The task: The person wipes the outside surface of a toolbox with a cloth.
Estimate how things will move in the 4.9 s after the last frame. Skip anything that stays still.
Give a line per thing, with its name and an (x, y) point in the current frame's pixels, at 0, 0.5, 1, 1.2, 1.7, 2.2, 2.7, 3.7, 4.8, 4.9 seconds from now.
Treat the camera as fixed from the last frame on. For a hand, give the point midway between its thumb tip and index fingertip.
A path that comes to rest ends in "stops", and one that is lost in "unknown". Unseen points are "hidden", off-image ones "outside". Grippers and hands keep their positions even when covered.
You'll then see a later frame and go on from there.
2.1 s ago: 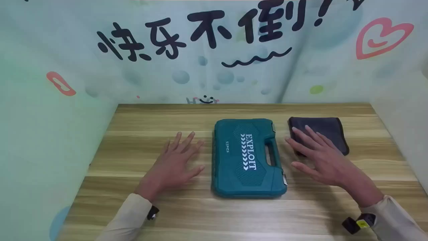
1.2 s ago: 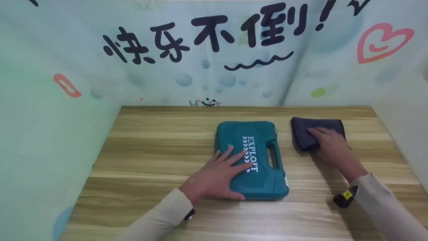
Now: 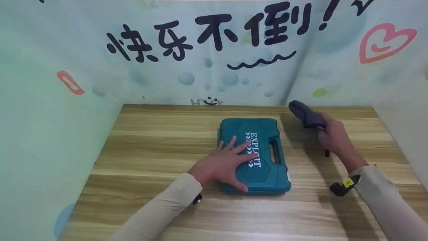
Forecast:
dark navy folded cloth: (308, 116) (270, 121) (271, 121) (269, 122) (247, 119) (245, 120) (244, 122) (245, 125) (249, 121) (248, 121)
right hand: (315, 117) (275, 115) (267, 119) (261, 119) (238, 119) (234, 118) (236, 123) (239, 129) (241, 124) (241, 123)

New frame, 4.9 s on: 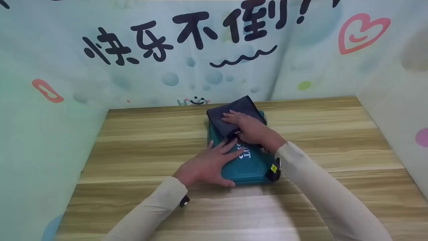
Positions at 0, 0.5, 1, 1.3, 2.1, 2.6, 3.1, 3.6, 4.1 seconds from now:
dark navy folded cloth: (235, 118) (234, 121) (234, 122) (234, 122) (236, 132) (238, 135) (243, 133) stops
left hand: (238, 162) (237, 162) (225, 158) (220, 154) (218, 154) (217, 155) (217, 155) stops
right hand: (229, 121) (228, 125) (229, 126) (227, 126) (231, 135) (234, 139) (242, 136) stops

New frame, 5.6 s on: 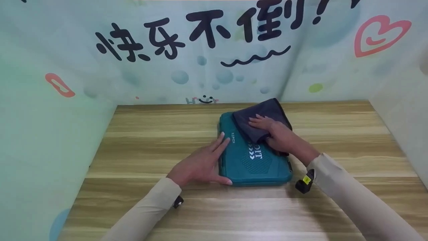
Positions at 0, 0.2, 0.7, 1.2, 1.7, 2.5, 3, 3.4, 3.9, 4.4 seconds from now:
dark navy folded cloth: (262, 122) (259, 125) (255, 133) (245, 148) (244, 159) (246, 160) (261, 161) (273, 158) (279, 141) (279, 128)
right hand: (256, 124) (255, 128) (251, 137) (242, 151) (238, 166) (239, 170) (255, 173) (270, 167) (280, 144) (284, 123)

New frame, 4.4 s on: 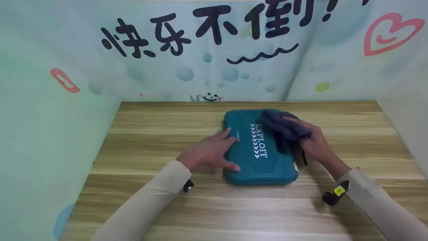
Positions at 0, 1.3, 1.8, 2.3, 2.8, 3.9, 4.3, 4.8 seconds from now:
dark navy folded cloth: (285, 127) (284, 115) (285, 116) (284, 116) (285, 115) (289, 137) (285, 129) (286, 129)
right hand: (291, 122) (286, 123) (285, 124) (286, 121) (285, 122) (284, 137) (286, 127) (285, 130)

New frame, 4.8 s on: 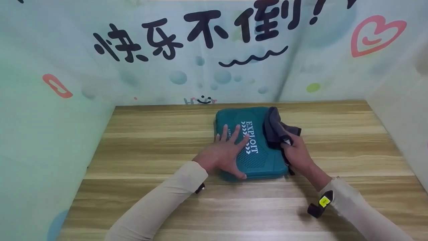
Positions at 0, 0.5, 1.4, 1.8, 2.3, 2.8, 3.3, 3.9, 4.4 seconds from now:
dark navy folded cloth: (278, 129) (280, 134) (283, 143) (286, 149) (287, 160) (284, 150) (278, 130) (276, 122) (281, 117)
right hand: (278, 131) (280, 140) (284, 154) (283, 153) (284, 160) (283, 151) (278, 131) (281, 128) (282, 121)

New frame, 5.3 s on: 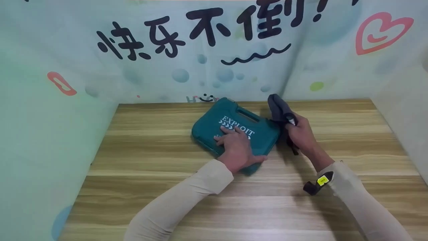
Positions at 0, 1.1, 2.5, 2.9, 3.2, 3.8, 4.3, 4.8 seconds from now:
dark navy folded cloth: (281, 112) (280, 113) (270, 114) (273, 120) (274, 125) (279, 142) (277, 133) (273, 119)
right hand: (283, 118) (284, 119) (270, 122) (272, 129) (273, 135) (277, 150) (277, 144) (272, 126)

